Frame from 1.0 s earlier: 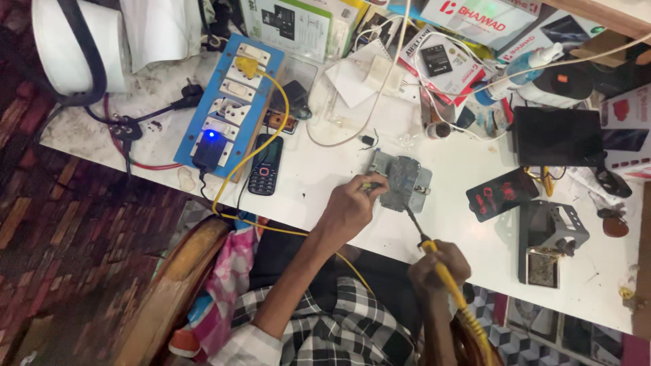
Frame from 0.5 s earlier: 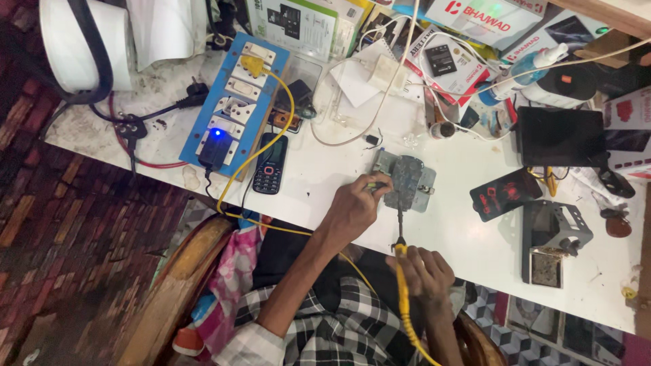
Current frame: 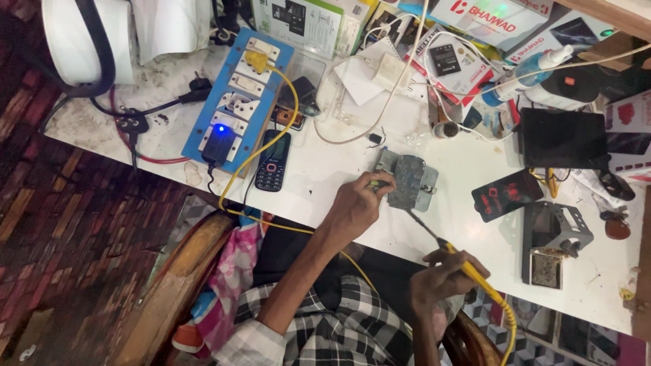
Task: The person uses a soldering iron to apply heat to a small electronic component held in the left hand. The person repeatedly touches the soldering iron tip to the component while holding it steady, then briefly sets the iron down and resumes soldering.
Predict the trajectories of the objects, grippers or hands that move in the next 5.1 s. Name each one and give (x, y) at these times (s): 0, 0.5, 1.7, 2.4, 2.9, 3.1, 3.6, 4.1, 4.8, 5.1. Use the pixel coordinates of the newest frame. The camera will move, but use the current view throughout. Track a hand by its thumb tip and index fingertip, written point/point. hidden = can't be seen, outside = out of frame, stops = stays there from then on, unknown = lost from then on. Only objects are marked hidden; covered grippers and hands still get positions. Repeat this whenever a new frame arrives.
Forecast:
yellow soldering iron: (459, 259) (477, 235) (468, 239) (458, 236) (460, 230) (463, 231) (465, 234) (461, 234) (454, 231) (454, 232)
small green circuit board: (377, 185) (375, 184) (369, 183) (372, 187) (372, 178) (371, 177) (369, 179) (365, 178) (361, 176) (360, 176)
left hand: (385, 189)/(384, 187) (382, 191)/(385, 192) (380, 190)/(376, 187) (380, 189)/(380, 190) (377, 187)/(380, 190) (375, 184)/(382, 188) (370, 187)/(379, 187) (371, 184)/(375, 187) (369, 179)/(372, 182) (368, 179)/(360, 173)
right hand: (463, 255)/(462, 255) (494, 230)/(484, 234) (481, 234)/(473, 237) (469, 232)/(462, 233) (473, 224)/(460, 227) (475, 225)/(467, 225) (481, 231)/(472, 230) (476, 231)/(465, 230) (466, 226)/(457, 229) (467, 226)/(457, 228)

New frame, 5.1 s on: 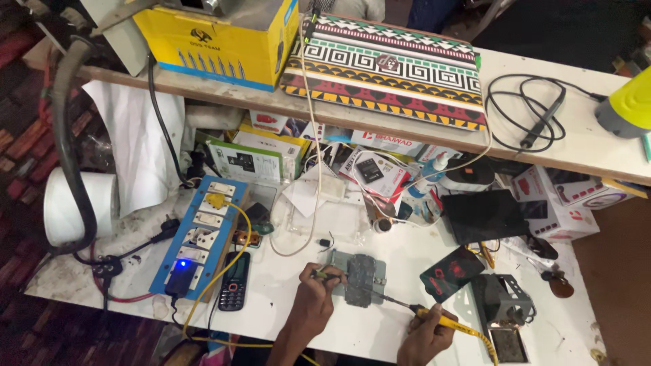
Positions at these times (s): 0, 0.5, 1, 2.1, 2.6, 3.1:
left hand: (332, 277)/(324, 273) (334, 280)/(341, 285) (335, 281)/(341, 284) (335, 284)/(341, 284) (331, 287)/(336, 279) (336, 288)/(342, 289)

